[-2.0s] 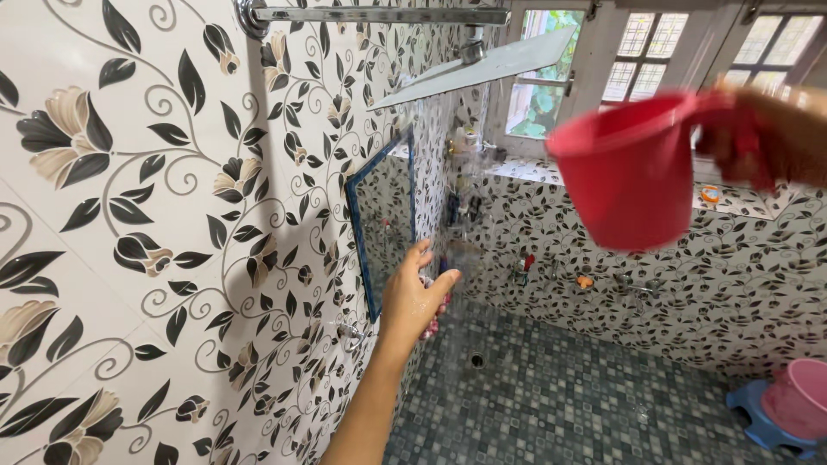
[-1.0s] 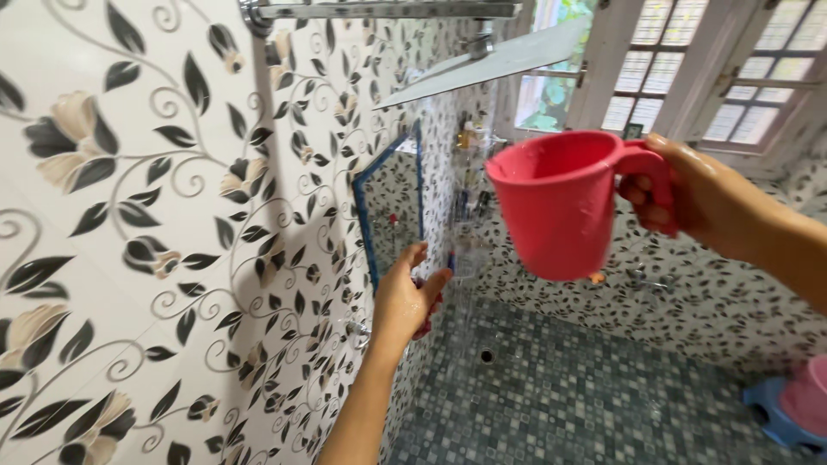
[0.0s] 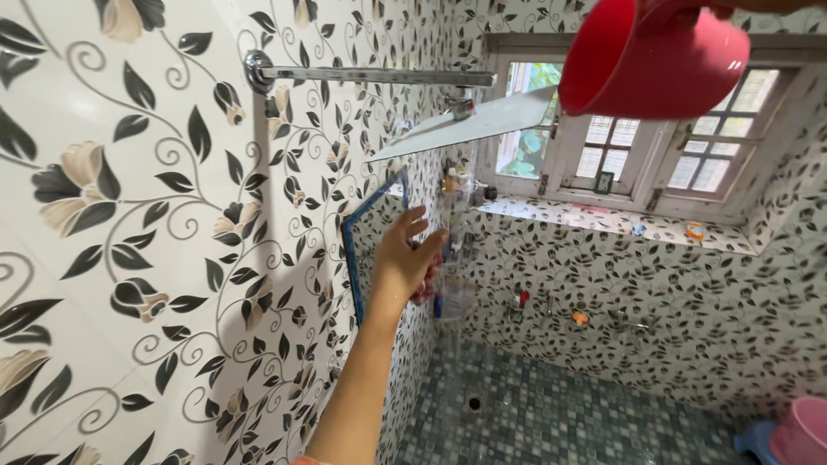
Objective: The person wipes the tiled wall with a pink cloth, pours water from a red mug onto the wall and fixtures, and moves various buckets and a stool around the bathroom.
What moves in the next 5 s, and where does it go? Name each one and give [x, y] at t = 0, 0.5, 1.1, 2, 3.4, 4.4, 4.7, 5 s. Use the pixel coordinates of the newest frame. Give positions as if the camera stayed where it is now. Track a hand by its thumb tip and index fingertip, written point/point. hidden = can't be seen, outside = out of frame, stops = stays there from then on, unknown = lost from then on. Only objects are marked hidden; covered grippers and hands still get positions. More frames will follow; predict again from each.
red plastic mug: [650, 58] [563, 3] [516, 346] [428, 410] [687, 64] [527, 349] [441, 461] [396, 383]
dark pink patterned cloth: [425, 278] [427, 277] [404, 406] hidden [422, 406] [435, 452] outside outside
left hand: [443, 229]/[420, 205] [442, 231]/[423, 208] [410, 370]/[400, 354] [378, 433]/[357, 401] [421, 362]/[411, 346] [440, 403]/[434, 381] outside outside
right hand: [691, 24]/[688, 78] outside/[676, 12] [570, 335]/[552, 337] [487, 423]/[472, 434] [753, 84]/[756, 100] [557, 334]/[551, 338] [455, 438]/[454, 448] [411, 397]/[414, 399]

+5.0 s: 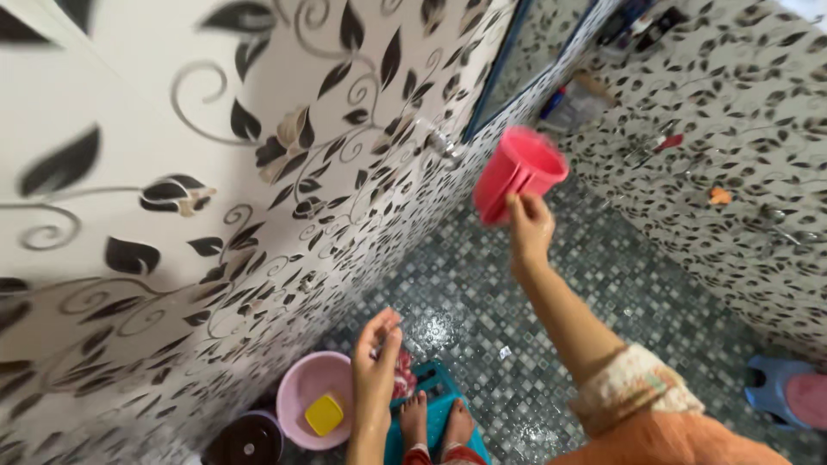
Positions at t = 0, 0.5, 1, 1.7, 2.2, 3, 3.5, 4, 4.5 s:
red plastic mug: [519, 172] [486, 130] [485, 155] [477, 172] [472, 171] [605, 238] stops
dark pink patterned cloth: [402, 373] [423, 344] [423, 343] [426, 347] [427, 348] [738, 55] hidden hidden hidden
left hand: [396, 330]/[391, 311] [415, 308]/[411, 294] [416, 304]/[412, 291] [418, 308]/[416, 296] [421, 306]/[420, 293] outside unknown
right hand: [510, 196]/[511, 199] [467, 158]/[474, 156] [459, 172]/[480, 159] [458, 172]/[486, 167] [464, 190]/[495, 169] outside unknown

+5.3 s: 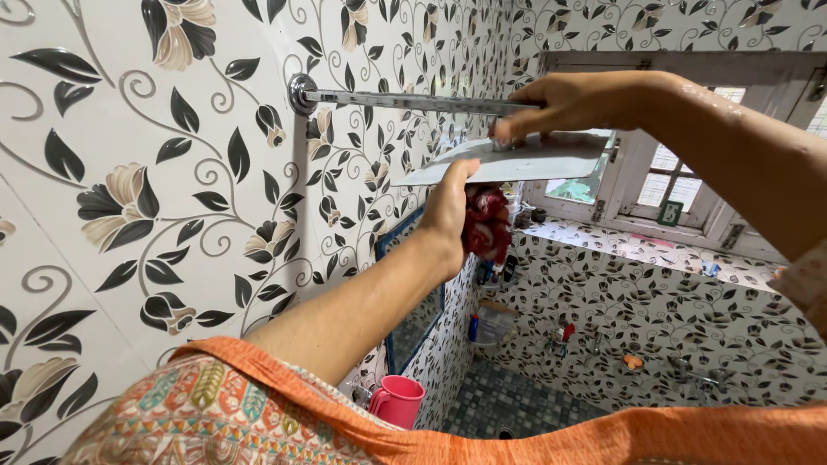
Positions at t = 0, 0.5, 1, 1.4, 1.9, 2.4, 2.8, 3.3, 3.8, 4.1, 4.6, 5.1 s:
dark pink patterned cloth: [486, 223] [482, 222] [462, 222] [461, 223] [474, 217] [479, 219] hidden hidden hidden [373, 256] [385, 419] [482, 417]
square metal shower head: [507, 161] [505, 162] [487, 162] [481, 160] [485, 154] [497, 155] [478, 126] [486, 138] stops
left hand: [474, 159]/[497, 177] [475, 161]/[498, 177] [460, 161]/[479, 187] [455, 160]/[473, 183] [461, 159]/[481, 177] [456, 149]/[482, 176] [407, 204]/[344, 141] [399, 176]/[416, 161] [397, 179]/[413, 167] [412, 202]/[339, 134] [388, 362]/[375, 358] [468, 424]/[461, 412]
right hand: [502, 138]/[522, 138] [516, 99]/[517, 113] [544, 131]/[553, 144] [532, 127]/[550, 152] [538, 123]/[548, 143] [568, 97]/[565, 123] [586, 114]/[569, 80] [563, 108]/[538, 102] [560, 112]/[538, 103] [577, 155]/[621, 82] [503, 377]/[516, 353] [493, 406]/[482, 401]

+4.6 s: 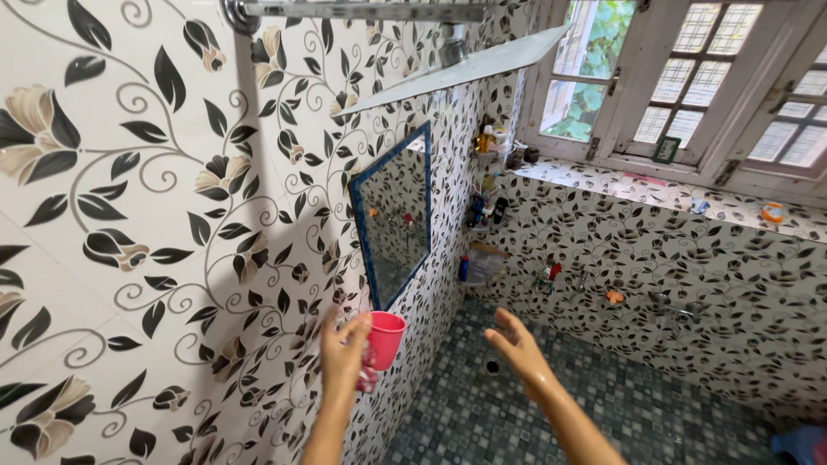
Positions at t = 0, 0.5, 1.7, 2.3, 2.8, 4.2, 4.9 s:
dark pink patterned cloth: [366, 372] [464, 369] [517, 446] outside outside outside outside
left hand: [368, 317]/[358, 312] [450, 376]/[445, 364] outside outside unknown
right hand: [486, 333]/[502, 309] [476, 360]/[465, 354] [528, 425]/[511, 422] outside/[540, 459] outside outside/[497, 460] outside

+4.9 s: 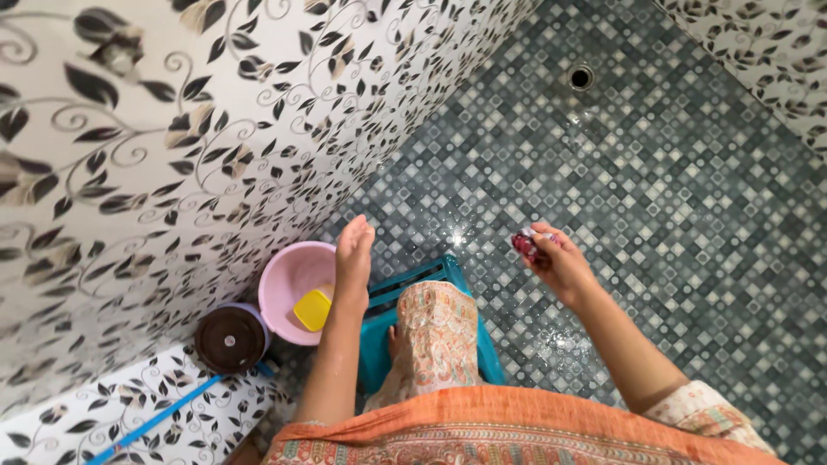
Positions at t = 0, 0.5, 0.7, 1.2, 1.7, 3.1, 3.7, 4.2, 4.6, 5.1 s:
dark pink patterned cloth: [530, 245] [538, 239] [519, 244] [506, 257] [509, 298] [504, 245] [497, 241] [463, 291] [423, 322] [423, 264]
teal plastic step stool: [420, 310] [420, 310] [420, 310] [420, 310] [433, 325] [428, 283] [427, 292] [395, 350] [361, 386] [361, 393]
left hand: [367, 229]/[364, 216] [368, 259]/[360, 252] [372, 265]/[363, 258] [372, 290]/[357, 278] [367, 367]/[352, 360] [394, 326]/[381, 318] [396, 338]/[383, 331] [365, 392]/[355, 382] [334, 430]/[326, 422] [355, 345]/[339, 335]
right hand: [539, 237]/[534, 229] [540, 227]/[534, 221] [519, 235]/[515, 229] [506, 252]/[501, 247] [494, 293]/[504, 293] [487, 228]/[493, 224] [477, 231]/[488, 224] [443, 284]/[453, 279] [412, 320]/[416, 320] [420, 256]/[417, 256]

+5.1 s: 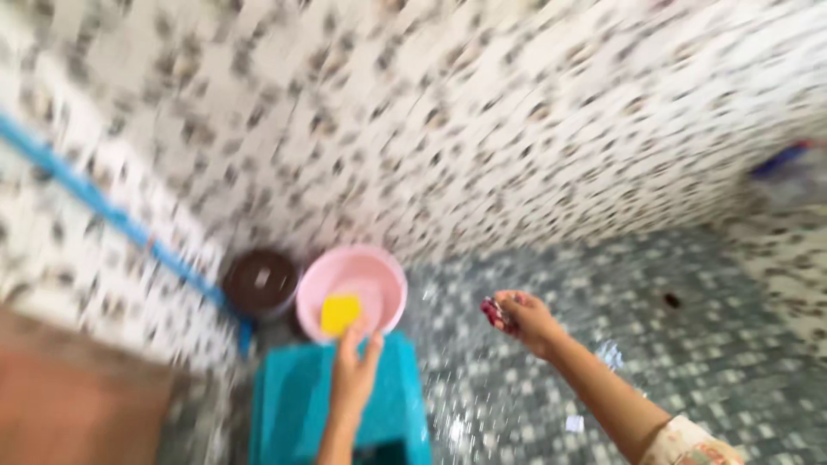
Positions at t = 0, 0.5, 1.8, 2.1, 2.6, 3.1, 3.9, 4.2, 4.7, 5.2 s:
dark pink patterned cloth: [499, 311] [666, 272] outside outside outside outside outside outside outside outside
left hand: [378, 338]/[367, 319] [535, 261]/[525, 240] [746, 174]/[726, 154] [820, 366]/[779, 315] outside outside outside outside outside outside
right hand: [502, 298]/[497, 299] [678, 247]/[662, 247] outside outside outside outside outside outside outside outside

